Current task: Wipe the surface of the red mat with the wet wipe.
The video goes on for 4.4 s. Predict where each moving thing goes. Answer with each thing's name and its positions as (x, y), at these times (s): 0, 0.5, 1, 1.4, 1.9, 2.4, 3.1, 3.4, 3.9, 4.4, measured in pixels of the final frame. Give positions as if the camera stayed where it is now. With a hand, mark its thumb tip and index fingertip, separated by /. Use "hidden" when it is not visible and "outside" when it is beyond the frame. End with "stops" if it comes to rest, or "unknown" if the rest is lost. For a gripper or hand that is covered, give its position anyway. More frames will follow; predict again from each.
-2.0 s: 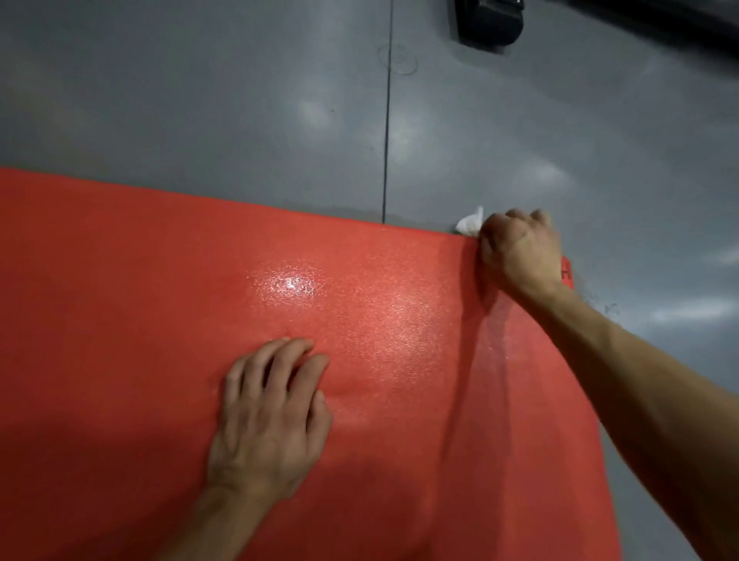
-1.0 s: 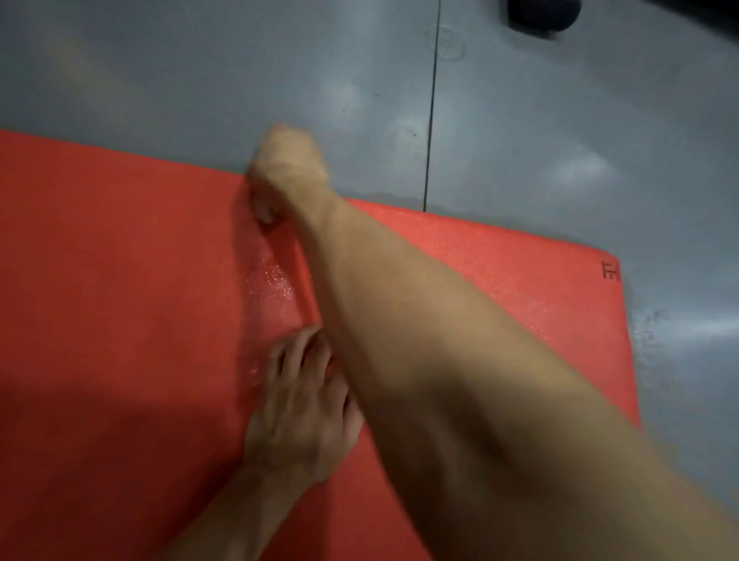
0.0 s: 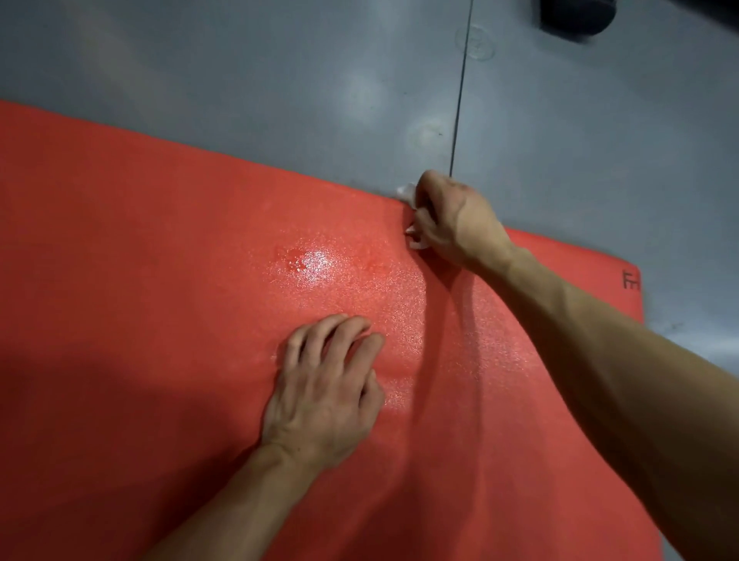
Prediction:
white wet wipe: (410, 214) (367, 217) (354, 271) (330, 331) (283, 472) outside (277, 316) outside outside outside
left hand: (366, 374)/(374, 341) (367, 373)/(374, 340) (367, 386)/(374, 343) (226, 435)/(248, 387) (162, 507)/(184, 437) outside/(147, 500) outside/(139, 509) outside/(143, 504) outside/(144, 492) outside/(141, 495)
right hand: (417, 205)/(425, 206) (386, 244)/(386, 238) (368, 293)/(364, 283) (338, 354)/(351, 351) (308, 478)/(292, 472) outside (291, 325)/(300, 318) outside outside outside

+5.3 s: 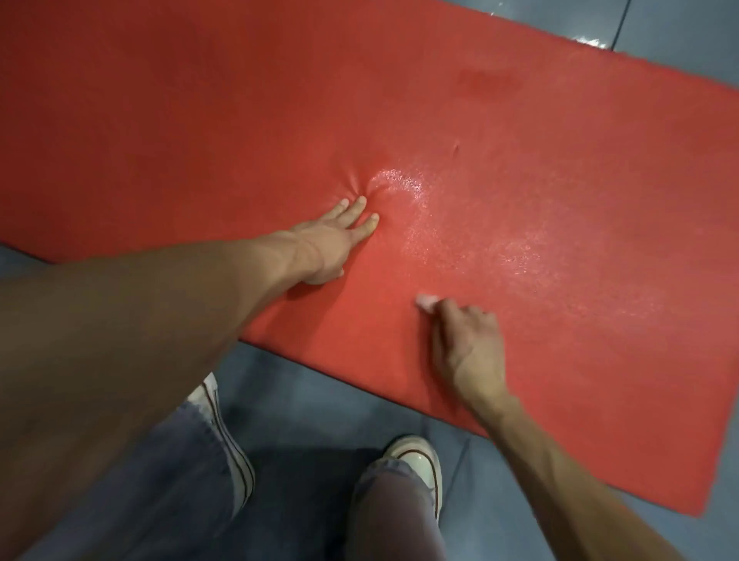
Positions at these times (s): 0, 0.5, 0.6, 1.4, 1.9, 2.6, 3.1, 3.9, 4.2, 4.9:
white wet wipe: (427, 303) (414, 370) (423, 383) (317, 354) (307, 350) (260, 335) (226, 346) (249, 336) (382, 333) (344, 314)
left hand: (337, 268)/(373, 208) (320, 273)/(357, 239) (296, 291)/(334, 263) (285, 301)/(309, 274) (279, 286)/(299, 262) (220, 274)/(240, 257) (185, 268)/(205, 251) (192, 265)/(212, 247) (206, 262)/(226, 245) (219, 267)/(236, 250)
right hand: (446, 319)/(437, 308) (425, 387)/(430, 382) (441, 398)/(443, 393) (319, 366)/(330, 362) (313, 356)/(316, 353) (262, 342)/(263, 340) (230, 335)/(242, 331) (256, 331)/(258, 327) (382, 340)/(384, 338) (345, 320)/(347, 311)

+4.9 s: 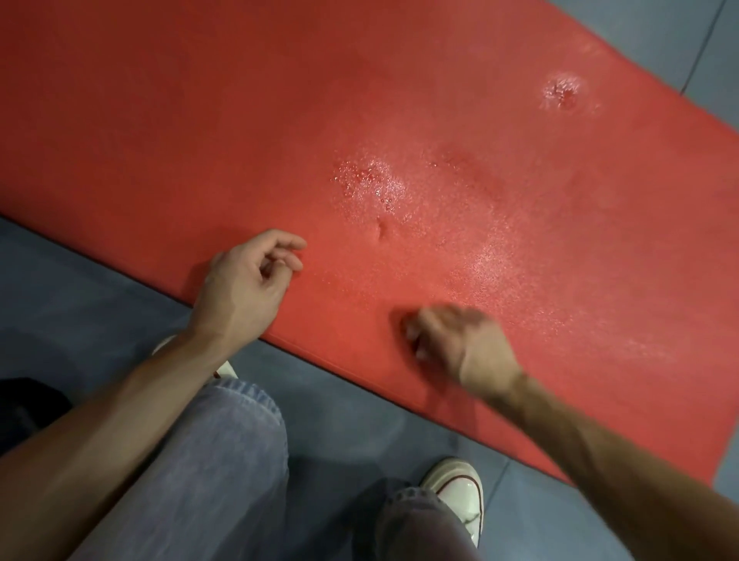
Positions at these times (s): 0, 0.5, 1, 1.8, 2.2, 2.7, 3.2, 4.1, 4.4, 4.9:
white wet wipe: (413, 333) (418, 269) (411, 268) (544, 94) (594, 58) (612, 74) (574, 20) (553, 18) outside outside
left hand: (280, 265)/(305, 247) (290, 230)/(315, 213) (339, 180)/(357, 175) (365, 116)/(375, 87) (364, 116)/(372, 88) (363, 117)/(372, 89) (363, 118)/(371, 92) stops
right hand: (416, 340)/(417, 330) (422, 267)/(429, 265) (420, 274)/(414, 268) (542, 97)/(547, 102) (598, 49)/(603, 63) (610, 79)/(613, 79) (570, 22)/(576, 31) (574, 13)/(568, 18) outside/(531, 6) outside

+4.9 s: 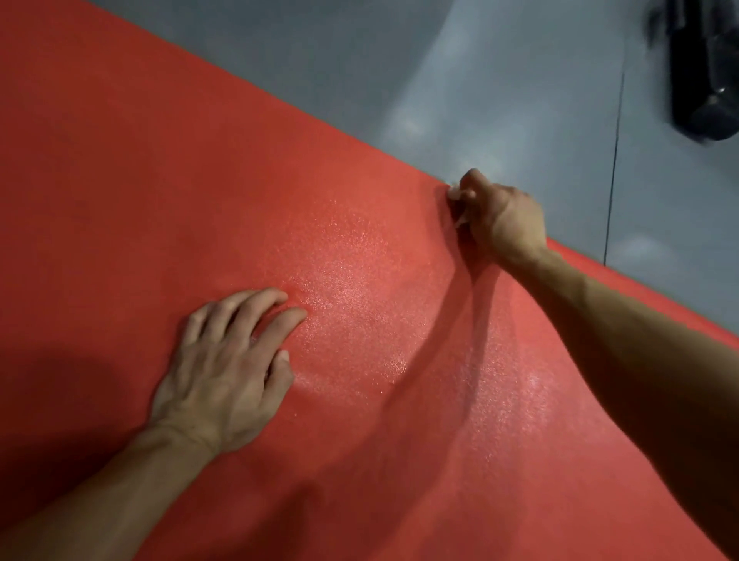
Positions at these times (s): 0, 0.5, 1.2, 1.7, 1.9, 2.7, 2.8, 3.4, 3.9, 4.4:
white wet wipe: (455, 194) (445, 192) (440, 234) (421, 270) (461, 218) (382, 354) (424, 274) (409, 260) (403, 233) (397, 328)
right hand: (465, 201)/(465, 196) (448, 189)/(459, 192) (443, 237)/(448, 241) (422, 279)/(433, 283) (464, 217)/(476, 220) (385, 363)/(393, 355) (425, 276)/(438, 275) (407, 261)/(421, 265) (400, 231)/(414, 232) (398, 336)/(408, 336)

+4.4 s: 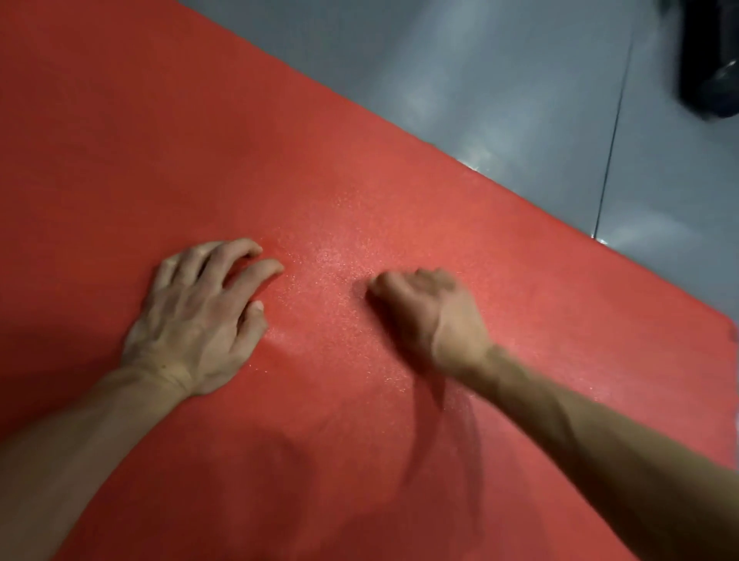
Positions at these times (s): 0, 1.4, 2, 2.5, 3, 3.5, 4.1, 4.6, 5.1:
white wet wipe: (374, 286) (331, 349) outside outside (222, 500) (275, 443) (174, 506) (177, 440) (141, 494)
left hand: (255, 304)/(269, 265) (254, 301)/(269, 265) (211, 333)/(237, 283) outside/(38, 519) outside/(36, 535) outside/(34, 539) outside/(29, 538) outside/(29, 538) outside/(14, 534)
right hand: (374, 293)/(384, 294) (338, 352)/(344, 352) (232, 560)/(213, 547) outside (264, 531)/(226, 506) (284, 461)/(292, 448) (209, 521)/(181, 510) (217, 485)/(183, 448) (170, 511)/(152, 503)

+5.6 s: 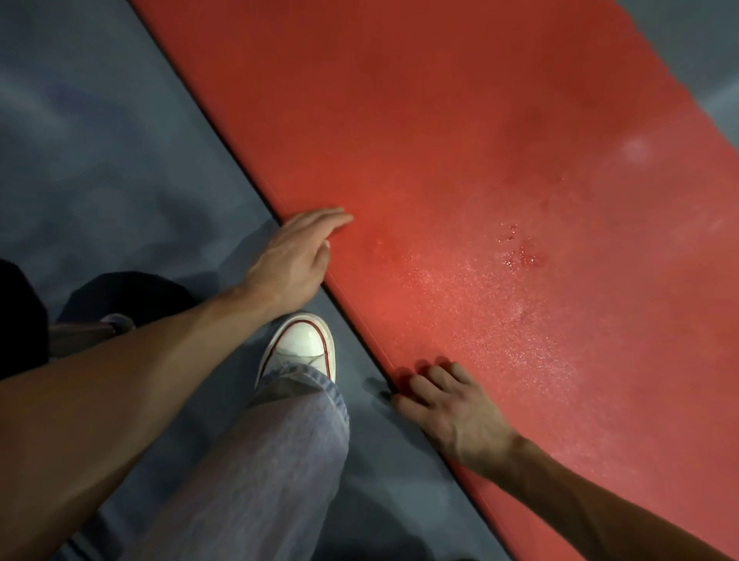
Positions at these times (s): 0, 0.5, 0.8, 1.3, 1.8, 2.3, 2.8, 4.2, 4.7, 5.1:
white wet wipe: (388, 398) (384, 389) (318, 288) (370, 333) (420, 253) (402, 287) (415, 292) (546, 230) (524, 259) (573, 219)
left hand: (321, 242)/(347, 213) (310, 235)/(338, 210) (309, 232)/(338, 210) (311, 234)/(338, 210) (311, 232)/(338, 209) (322, 223)/(345, 200) (353, 213)/(380, 190) (430, 208)/(446, 192) (438, 206)/(452, 189) (468, 198)/(485, 181)
right hand: (417, 402)/(392, 390) (402, 390)/(382, 387) (323, 289)/(323, 281) (384, 328)/(368, 317) (431, 266)/(428, 256) (419, 297)/(408, 285) (432, 306)/(428, 295) (551, 237)/(552, 237) (527, 270)/(529, 262) (572, 224)/(578, 224)

